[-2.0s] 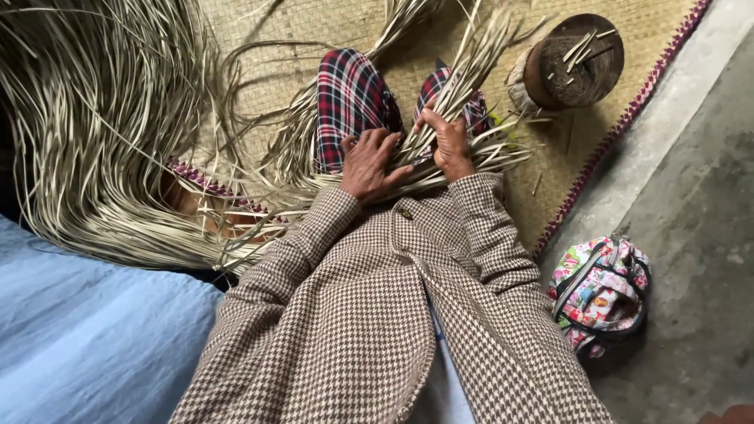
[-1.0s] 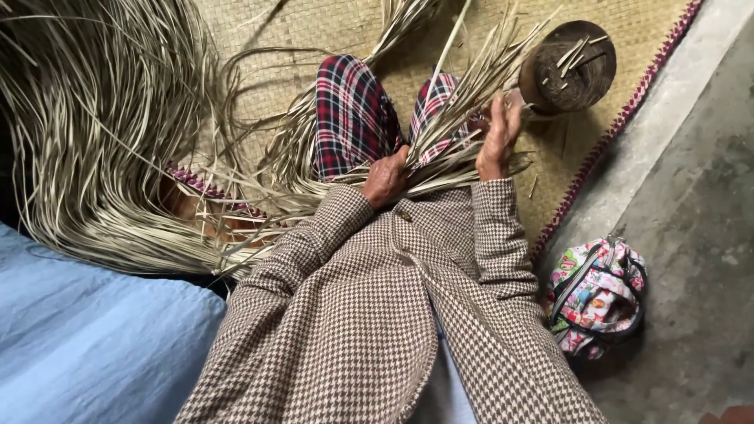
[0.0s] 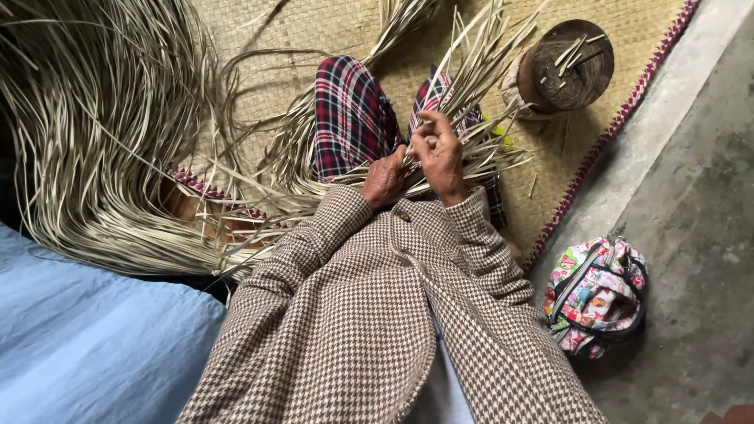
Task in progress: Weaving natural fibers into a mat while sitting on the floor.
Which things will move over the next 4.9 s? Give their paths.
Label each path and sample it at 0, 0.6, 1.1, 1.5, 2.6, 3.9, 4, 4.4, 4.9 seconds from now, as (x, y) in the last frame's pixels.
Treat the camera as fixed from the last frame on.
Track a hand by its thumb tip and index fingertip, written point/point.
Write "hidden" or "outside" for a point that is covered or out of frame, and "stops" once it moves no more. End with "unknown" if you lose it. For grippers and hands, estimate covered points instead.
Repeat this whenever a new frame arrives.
bundle of dried fiber strips: (408, 160) (411, 161) (408, 161) (392, 172) (334, 178) stops
left hand: (411, 170)/(407, 162) (412, 170)/(407, 163) (411, 170)/(406, 162) (422, 189)/(411, 138) (310, 149)/(314, 170) (321, 165)/(323, 167) (319, 165)/(321, 169) (318, 166)/(319, 175) (318, 167)/(318, 175)
right hand: (426, 131)/(424, 124) (421, 128)/(418, 122) (415, 134)/(412, 135) (419, 144)/(418, 143) (395, 168)/(389, 177) (431, 164)/(421, 130) (400, 176)/(395, 139) (363, 131)/(355, 120) (333, 140)/(331, 135)

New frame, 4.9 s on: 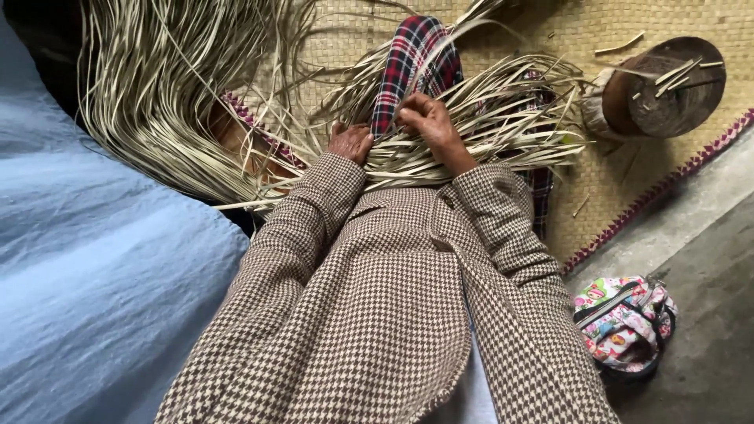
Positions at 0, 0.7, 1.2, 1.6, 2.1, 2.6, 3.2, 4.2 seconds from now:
few long pale fiber strips: hidden hidden hidden hidden hidden hidden (510, 109) (495, 131)
right hand: (402, 112)/(400, 106) (381, 152)/(384, 159) (482, 177)/(462, 172) (500, 132)/(480, 110) (401, 141)/(398, 127) (406, 136)/(401, 148) (534, 120)/(513, 99) (398, 146)/(400, 158)

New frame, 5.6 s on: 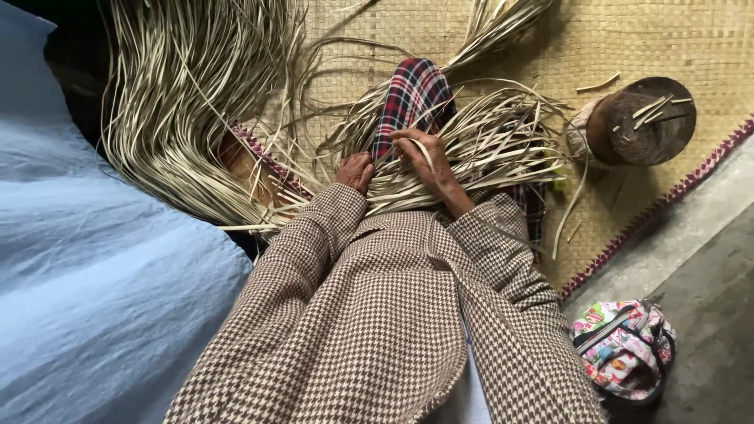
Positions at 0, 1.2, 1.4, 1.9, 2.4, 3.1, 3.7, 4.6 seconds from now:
few long pale fiber strips: (424, 153) (422, 159) (431, 143) (461, 170) (454, 171) (431, 167) (431, 163) (394, 176)
left hand: (372, 165)/(369, 170) (351, 132)/(354, 101) (365, 154)/(375, 102) (477, 208)/(476, 198) (473, 178)/(466, 135) (366, 96)/(384, 99) (318, 85)/(335, 85) (124, 123)/(149, 123)
right hand: (396, 139)/(390, 137) (540, 140)/(516, 142) (553, 136)/(530, 135) (521, 143)/(487, 149) (445, 180)/(443, 193) (484, 189)/(472, 187) (592, 216)/(597, 209) (589, 222)/(602, 219)

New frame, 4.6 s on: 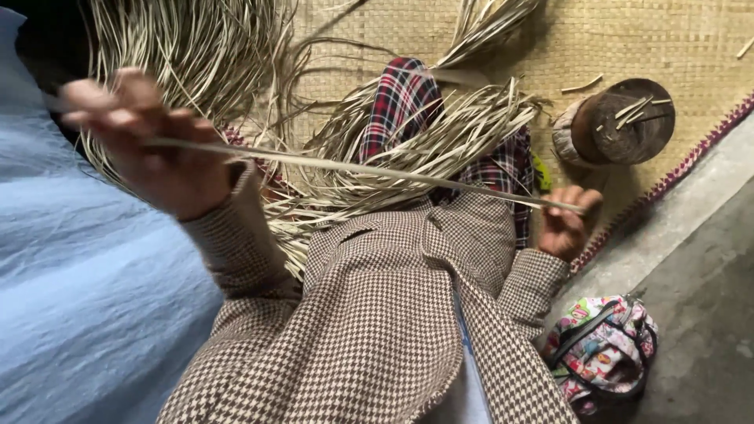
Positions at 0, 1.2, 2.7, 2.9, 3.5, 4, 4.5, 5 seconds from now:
few long pale fiber strips: (377, 172) (398, 144) (438, 143) (442, 143) (461, 152) (441, 142) (406, 128) (396, 143)
left hand: (89, 120)/(116, 119) (249, 155)/(253, 161) (262, 146)/(223, 165) (291, 131)/(289, 130) (470, 158)/(498, 152) (365, 112)/(382, 115) (264, 111)/(273, 104) (219, 121)/(222, 115)
right hand: (570, 214)/(583, 211) (528, 85)/(525, 73) (574, 159)/(573, 162) (569, 165)/(564, 171) (522, 201)/(520, 207) (559, 179)/(560, 182) (594, 178)/(590, 185) (598, 175)/(592, 181)

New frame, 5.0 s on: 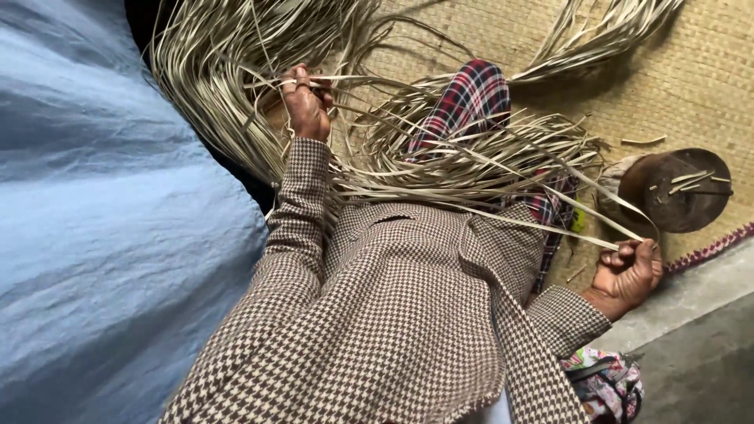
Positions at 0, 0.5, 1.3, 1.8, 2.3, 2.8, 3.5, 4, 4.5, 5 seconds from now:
few long pale fiber strips: (465, 150) (454, 156) (484, 111) (532, 195) (481, 176) (505, 196) (521, 164) (510, 166) (473, 171) (459, 166)
left hand: (296, 71)/(301, 66) (268, 70)/(281, 62) (330, 82)/(333, 76) (410, 123)/(412, 120) (470, 162)/(477, 127) (433, 120)/(443, 138) (407, 109)/(411, 125) (437, 118)/(436, 139) (450, 133)/(454, 150) (418, 107)/(437, 133)
right hand: (653, 244)/(644, 247) (663, 251)/(655, 254) (681, 281)/(664, 283) (686, 256)/(699, 239) (521, 182)/(500, 182) (643, 237)/(623, 232) (686, 281)/(669, 270) (519, 179)/(523, 160) (472, 174)/(473, 172) (458, 175)/(459, 162)

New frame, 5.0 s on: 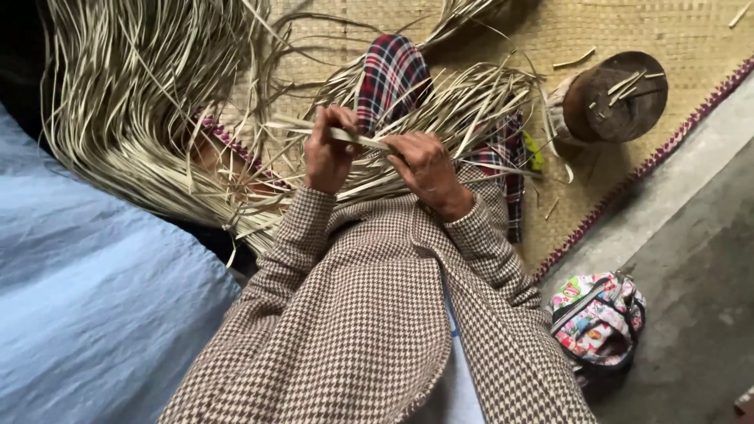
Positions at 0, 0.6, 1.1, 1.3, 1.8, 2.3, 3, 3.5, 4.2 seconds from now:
few long pale fiber strips: (383, 145) (375, 114) (405, 111) (410, 115) (406, 113) (404, 127) (404, 138) (405, 138) (445, 105)
left hand: (318, 101)/(347, 121) (175, 108)/(196, 117) (153, 111)/(173, 123) (153, 112)/(172, 124) (152, 124)/(165, 126) (164, 134)/(173, 132) (167, 138)/(179, 137) (170, 138)/(183, 139) (467, 156)/(478, 142)
right hand: (388, 153)/(384, 140) (510, 103)/(499, 101) (580, 114)/(584, 111) (592, 116)/(597, 118) (593, 123)/(594, 118) (591, 137)/(598, 131) (593, 154)/(599, 145) (601, 159)/(603, 152) (545, 155)/(551, 150)

